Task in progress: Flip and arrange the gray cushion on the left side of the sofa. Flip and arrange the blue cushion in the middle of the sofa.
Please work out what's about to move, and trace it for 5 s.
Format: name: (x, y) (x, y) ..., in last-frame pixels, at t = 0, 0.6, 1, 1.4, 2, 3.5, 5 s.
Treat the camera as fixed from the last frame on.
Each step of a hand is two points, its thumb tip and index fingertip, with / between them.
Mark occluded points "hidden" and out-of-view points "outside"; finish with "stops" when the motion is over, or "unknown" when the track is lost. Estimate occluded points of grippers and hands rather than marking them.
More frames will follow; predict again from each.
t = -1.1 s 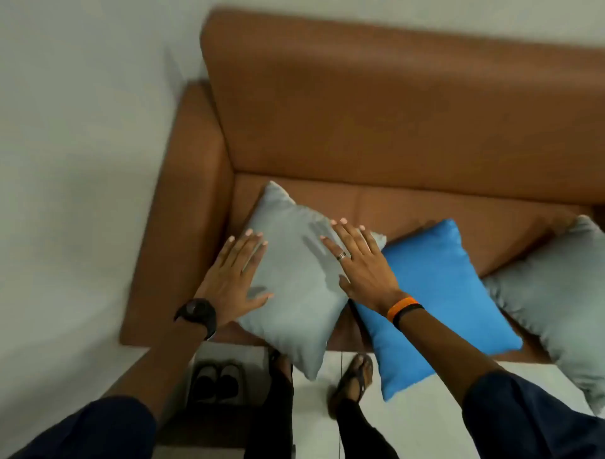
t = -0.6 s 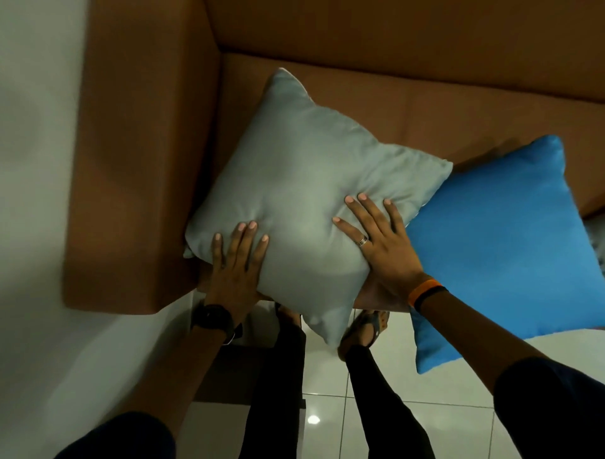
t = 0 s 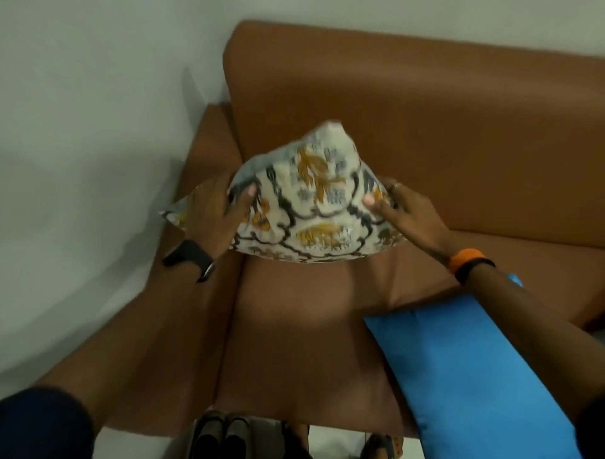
gray cushion with cream floral front: (298, 203) (298, 182) (300, 182) (300, 182) (350, 195) outside outside
blue cushion with patterned front: (477, 379) (477, 379) (477, 379) (477, 379) (477, 379) (477, 379) (532, 222)
left hand: (254, 180)/(245, 183) (236, 156)/(211, 139) (363, 294)/(352, 259) (414, 420)/(432, 377) (364, 228)/(361, 158) (292, 250)/(264, 218) (501, 195)/(484, 176)
right hand: (362, 189)/(360, 177) (365, 143)/(374, 125) (436, 265)/(441, 226) (537, 444)/(513, 374) (428, 260)/(439, 215) (420, 230)/(423, 210) outside/(587, 198)

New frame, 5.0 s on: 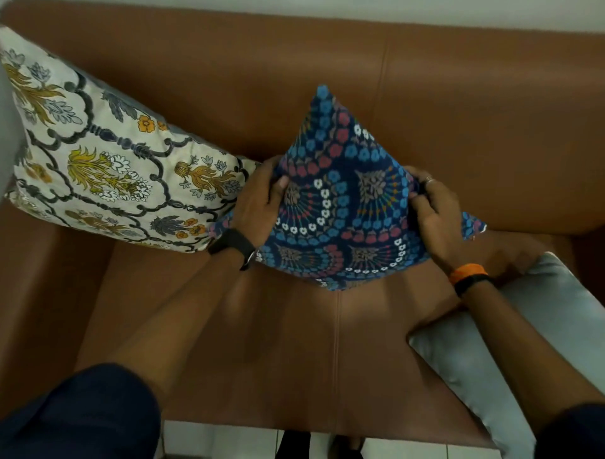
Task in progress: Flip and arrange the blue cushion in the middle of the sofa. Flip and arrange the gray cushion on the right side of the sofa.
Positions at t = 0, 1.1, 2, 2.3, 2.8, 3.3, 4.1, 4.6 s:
gray cushion with cream floral front: (520, 350) (554, 379) (600, 229) outside outside outside outside hidden
left hand: (289, 176)/(286, 156) (498, 445)/(504, 385) (552, 203)/(531, 187) (601, 212)/(565, 171) (590, 223)/(567, 179) (381, 155)/(356, 110) (224, 173)/(191, 133) (54, 155)/(38, 129)
right hand: (413, 192)/(400, 176) outside/(604, 414) outside outside outside (454, 149)/(464, 120) (301, 143)/(331, 126) (127, 141)/(163, 112)

